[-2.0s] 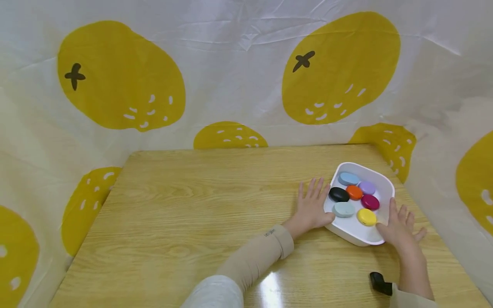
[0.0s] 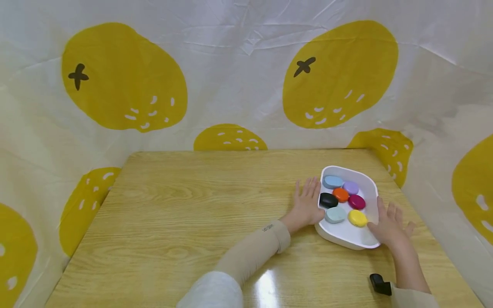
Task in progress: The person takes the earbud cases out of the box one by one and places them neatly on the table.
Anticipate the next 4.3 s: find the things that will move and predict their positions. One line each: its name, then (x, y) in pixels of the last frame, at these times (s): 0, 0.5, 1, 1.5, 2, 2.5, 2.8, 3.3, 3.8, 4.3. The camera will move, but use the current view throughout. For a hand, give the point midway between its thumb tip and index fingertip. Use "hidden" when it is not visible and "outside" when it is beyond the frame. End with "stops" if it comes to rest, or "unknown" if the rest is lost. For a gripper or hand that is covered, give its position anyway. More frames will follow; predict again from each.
white plastic box: (347, 207) (330, 206) (316, 208) (310, 212) (309, 215) stops
black earbud case: (328, 200) (310, 202) (295, 205) (290, 209) (287, 212) (291, 212) stops
pale green earbud case: (335, 215) (320, 215) (306, 218) (301, 222) (299, 226) stops
orange earbud case: (340, 195) (320, 193) (305, 194) (299, 198) stops
blue earbud case: (334, 181) (311, 181) (295, 183) (290, 186) stops
yellow earbud case: (357, 218) (340, 213) (326, 214) (320, 218) stops
magenta earbud case: (357, 202) (335, 197) (321, 197) (315, 201) stops
left hand: (322, 197) (304, 201) unknown
right hand: (376, 212) (353, 203) (339, 203) (333, 207) stops

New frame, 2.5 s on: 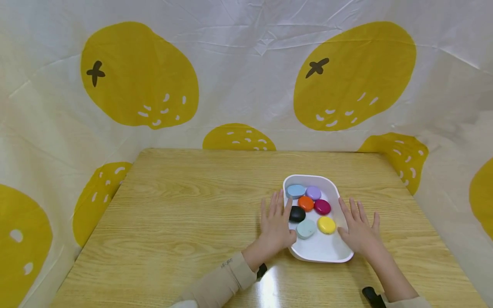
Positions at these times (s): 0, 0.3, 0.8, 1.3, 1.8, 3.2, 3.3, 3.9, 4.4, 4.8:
black earbud case: (296, 214) (296, 214) (296, 214) (301, 216) (301, 217) (275, 181) (273, 185) (271, 194) (268, 194) (267, 193)
left hand: (292, 213) (303, 205) (307, 213) (306, 218) (306, 219) (281, 184) (278, 188) (275, 197) (285, 188) (307, 203)

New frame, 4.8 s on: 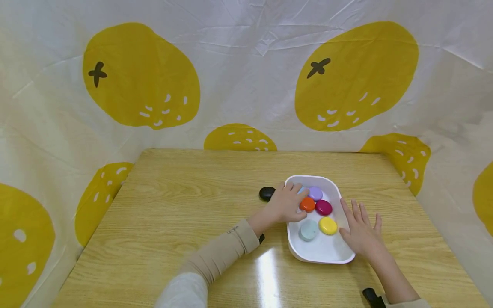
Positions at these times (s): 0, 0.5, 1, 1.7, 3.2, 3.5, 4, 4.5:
pale green earbud case: (309, 230) hidden hidden hidden (249, 193) stops
left hand: (308, 203) (319, 227) (321, 232) (319, 226) (252, 197) (252, 198) (278, 184) (314, 199)

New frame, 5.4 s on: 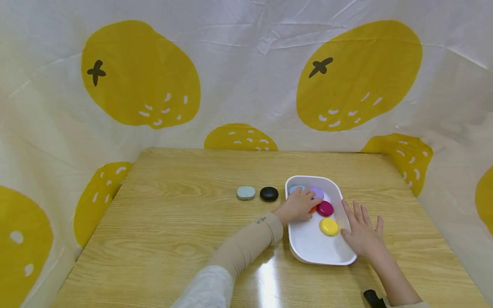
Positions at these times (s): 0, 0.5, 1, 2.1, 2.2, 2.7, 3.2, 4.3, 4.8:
orange earbud case: (313, 208) (310, 197) (264, 182) (229, 194) stops
left hand: (318, 209) (313, 199) (268, 183) (230, 197) (230, 197) (256, 180) (302, 185) (311, 195) (307, 196)

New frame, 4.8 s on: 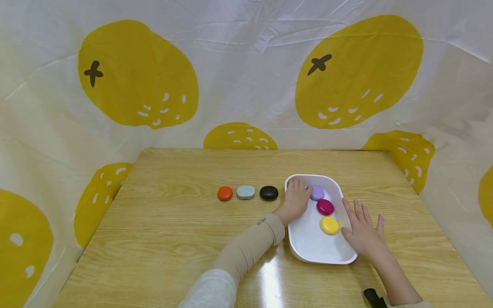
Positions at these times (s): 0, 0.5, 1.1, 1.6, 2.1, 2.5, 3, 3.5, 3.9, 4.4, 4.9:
blue earbud case: hidden (306, 189) (284, 182) (226, 181) (206, 192) (205, 193) (203, 192) stops
left hand: (307, 194) (313, 196) (289, 185) (230, 183) (208, 195) (208, 196) (220, 185) (285, 192) (323, 213) (335, 227) (335, 231)

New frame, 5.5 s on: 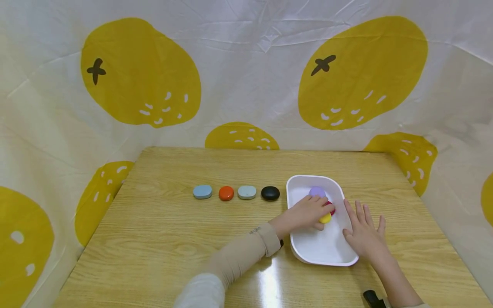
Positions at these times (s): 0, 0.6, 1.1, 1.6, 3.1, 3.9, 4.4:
yellow earbud case: (325, 218) (281, 199) (275, 214) (274, 215) (271, 213) stops
left hand: (328, 220) (285, 203) (277, 214) (276, 216) (334, 215) (332, 217) (326, 209)

